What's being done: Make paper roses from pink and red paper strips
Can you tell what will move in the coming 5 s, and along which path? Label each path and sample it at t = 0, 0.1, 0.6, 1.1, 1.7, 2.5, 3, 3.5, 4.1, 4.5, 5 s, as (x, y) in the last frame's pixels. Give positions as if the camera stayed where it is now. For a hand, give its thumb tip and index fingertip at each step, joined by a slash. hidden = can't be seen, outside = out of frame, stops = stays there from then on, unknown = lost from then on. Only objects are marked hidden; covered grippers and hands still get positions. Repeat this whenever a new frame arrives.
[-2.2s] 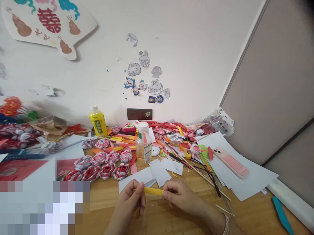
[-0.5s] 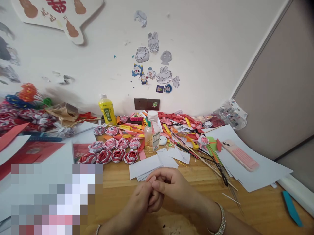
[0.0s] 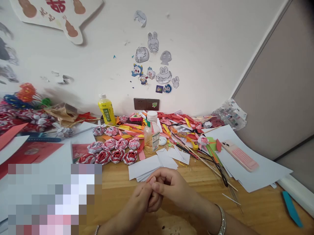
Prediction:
right hand: (151, 186)/(147, 184) (151, 184)/(146, 184) (150, 184)/(146, 184) (151, 184)/(146, 184) (151, 187)/(147, 185) (157, 172)/(156, 165) (153, 171)/(155, 167) (155, 176)/(155, 165) (156, 165)/(154, 161) (156, 166)/(152, 154) (154, 170)/(150, 168)

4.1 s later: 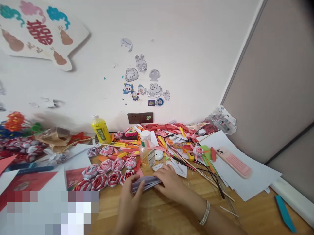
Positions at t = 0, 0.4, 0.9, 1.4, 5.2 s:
right hand: (154, 184)/(152, 180) (155, 184)/(150, 172) (153, 190)/(148, 187) (154, 182)/(152, 185) (152, 182)/(156, 186)

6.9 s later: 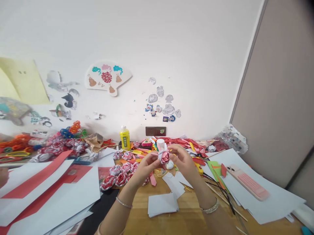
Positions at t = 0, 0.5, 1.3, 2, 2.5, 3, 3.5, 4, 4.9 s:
pink and white paper rose: (164, 157) (165, 160) (165, 164) (163, 173) (164, 175) (165, 174) (165, 175) (163, 175) (161, 172)
left hand: (162, 160)/(164, 158) (163, 166)/(164, 157) (164, 157)/(163, 156) (165, 160)/(161, 164) (163, 163)/(164, 166) (163, 164)/(160, 165) (164, 164)/(162, 166) (163, 163)/(161, 167) (163, 161)/(158, 166)
right hand: (169, 156)/(167, 149) (169, 152)/(169, 148) (166, 154)/(165, 155) (163, 161)/(165, 161) (164, 163)/(164, 163) (164, 163)/(164, 164) (164, 163)/(163, 164) (162, 163)/(160, 165) (164, 158)/(156, 166)

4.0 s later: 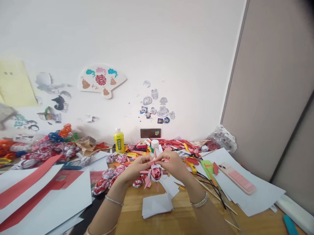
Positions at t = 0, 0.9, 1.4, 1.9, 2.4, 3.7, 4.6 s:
pink and white paper rose: (156, 172) (153, 169) (154, 168) (155, 167) (158, 167) (159, 163) (160, 164)
left hand: (157, 163)/(154, 167) (156, 160)/(152, 165) (155, 155)/(152, 160) (155, 154)/(152, 161) (158, 156)/(154, 162) (157, 154)/(159, 153) (157, 156)/(158, 155)
right hand: (156, 162)/(154, 164) (157, 156)/(150, 165) (162, 154)/(150, 160) (164, 154)/(151, 161) (164, 154)/(152, 163) (161, 154)/(159, 154) (159, 155)/(160, 155)

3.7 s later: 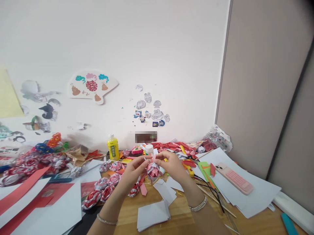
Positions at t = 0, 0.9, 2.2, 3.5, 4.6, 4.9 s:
pink and white paper rose: (153, 170) (154, 170) (154, 175) (153, 181) stops
left hand: (151, 160)/(153, 158) (151, 162)/(152, 160) (153, 166)/(150, 170) (150, 172)/(150, 175) (151, 168)/(148, 174) (152, 167)/(146, 173)
right hand: (154, 160)/(153, 160) (153, 160)/(154, 161) (151, 168)/(153, 168) (154, 173)/(153, 173) (151, 172)/(148, 173) (150, 172)/(146, 176)

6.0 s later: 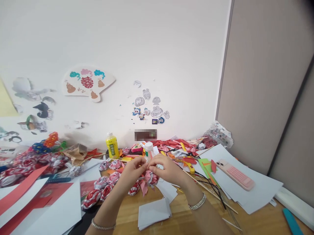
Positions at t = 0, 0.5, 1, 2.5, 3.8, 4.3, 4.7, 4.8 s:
pink and white paper rose: (152, 178) (150, 175) (154, 172) (154, 164) (158, 173) (156, 168) stops
left hand: (152, 163)/(147, 168) (150, 160)/(144, 169) (152, 161)/(149, 166) (149, 158)/(148, 156) (154, 161)/(155, 160) (152, 161)/(154, 160) (152, 162)/(151, 162) (153, 163)/(151, 164)
right hand: (150, 168)/(146, 172) (149, 170)/(146, 176) (151, 165)/(148, 167) (156, 157)/(156, 160) (154, 159)/(153, 157) (153, 157)/(155, 159) (153, 158)/(155, 162) (153, 158)/(155, 162)

